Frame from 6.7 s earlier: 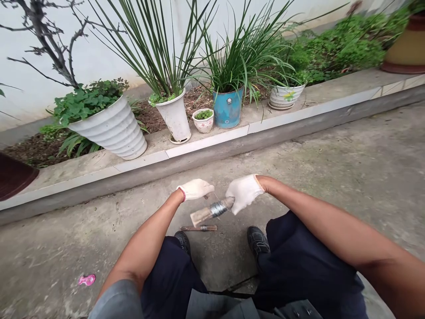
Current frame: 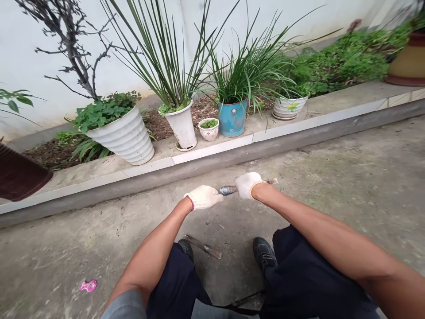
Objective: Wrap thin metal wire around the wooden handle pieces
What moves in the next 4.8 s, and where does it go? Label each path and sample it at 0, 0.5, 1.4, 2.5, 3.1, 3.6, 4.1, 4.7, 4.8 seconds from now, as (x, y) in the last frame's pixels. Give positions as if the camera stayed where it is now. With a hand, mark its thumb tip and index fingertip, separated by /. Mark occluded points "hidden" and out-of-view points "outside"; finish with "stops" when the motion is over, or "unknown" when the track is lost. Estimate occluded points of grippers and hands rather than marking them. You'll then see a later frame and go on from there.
thick wooden handle with wire coil: (228, 190) (215, 177) (220, 169) (224, 176) (224, 205) (224, 179) (227, 208) (223, 173) (222, 174)
thin metal wire: (222, 192) (215, 186) (216, 176) (222, 183) (217, 198) (222, 186) (222, 197) (221, 183) (220, 183)
left hand: (223, 199)/(213, 206) (222, 198)/(214, 206) (217, 183)/(211, 193) (227, 189)/(219, 197) (217, 189)/(211, 198) (225, 192)/(219, 200) (221, 192)/(215, 199) (225, 194)/(218, 203) (221, 194)/(215, 202)
right hand: (241, 194)/(240, 190) (224, 189)/(232, 186) (232, 176)/(233, 172) (239, 180)/(238, 178) (240, 209)/(242, 203) (238, 184)/(239, 182) (243, 212)/(247, 207) (234, 182)/(238, 180) (231, 185)/(237, 183)

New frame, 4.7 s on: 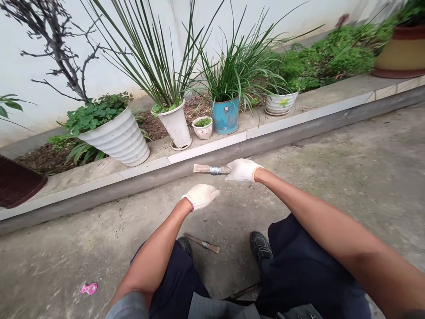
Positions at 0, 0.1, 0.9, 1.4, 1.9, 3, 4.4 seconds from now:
thick wooden handle with wire coil: (217, 170) (216, 172) (217, 177) (217, 180) (223, 208) (229, 196) (217, 172)
thin brown wooden stick with wire: (202, 243) (202, 241) (202, 231) (202, 234) (203, 238) (204, 234) (209, 239)
thin metal wire: (215, 181) (214, 181) (216, 190) (217, 187) (217, 199) (221, 196) (215, 184)

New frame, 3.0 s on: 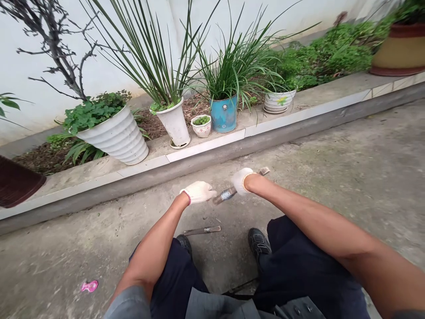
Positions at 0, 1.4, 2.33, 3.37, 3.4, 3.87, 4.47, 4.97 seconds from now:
thick wooden handle with wire coil: (228, 193) (216, 170) (217, 172) (215, 173) (215, 172) (222, 209) (214, 174) (224, 212)
thin brown wooden stick with wire: (203, 230) (207, 235) (209, 244) (209, 243) (209, 243) (210, 243) (209, 247) (211, 243)
thin metal wire: (220, 193) (214, 181) (219, 183) (216, 184) (215, 183) (216, 199) (213, 185) (216, 198)
left hand: (216, 193)/(208, 201) (217, 196)/(210, 203) (224, 195)/(216, 204) (221, 195)/(213, 203) (220, 195)/(212, 203) (214, 199)/(208, 203) (219, 201)/(212, 206) (211, 192)/(205, 198)
right hand: (241, 195)/(239, 190) (224, 181)/(230, 178) (229, 179)/(231, 177) (226, 182)/(230, 180) (225, 183)/(231, 180) (238, 212)/(240, 205) (224, 185)/(229, 181) (242, 213)/(242, 207)

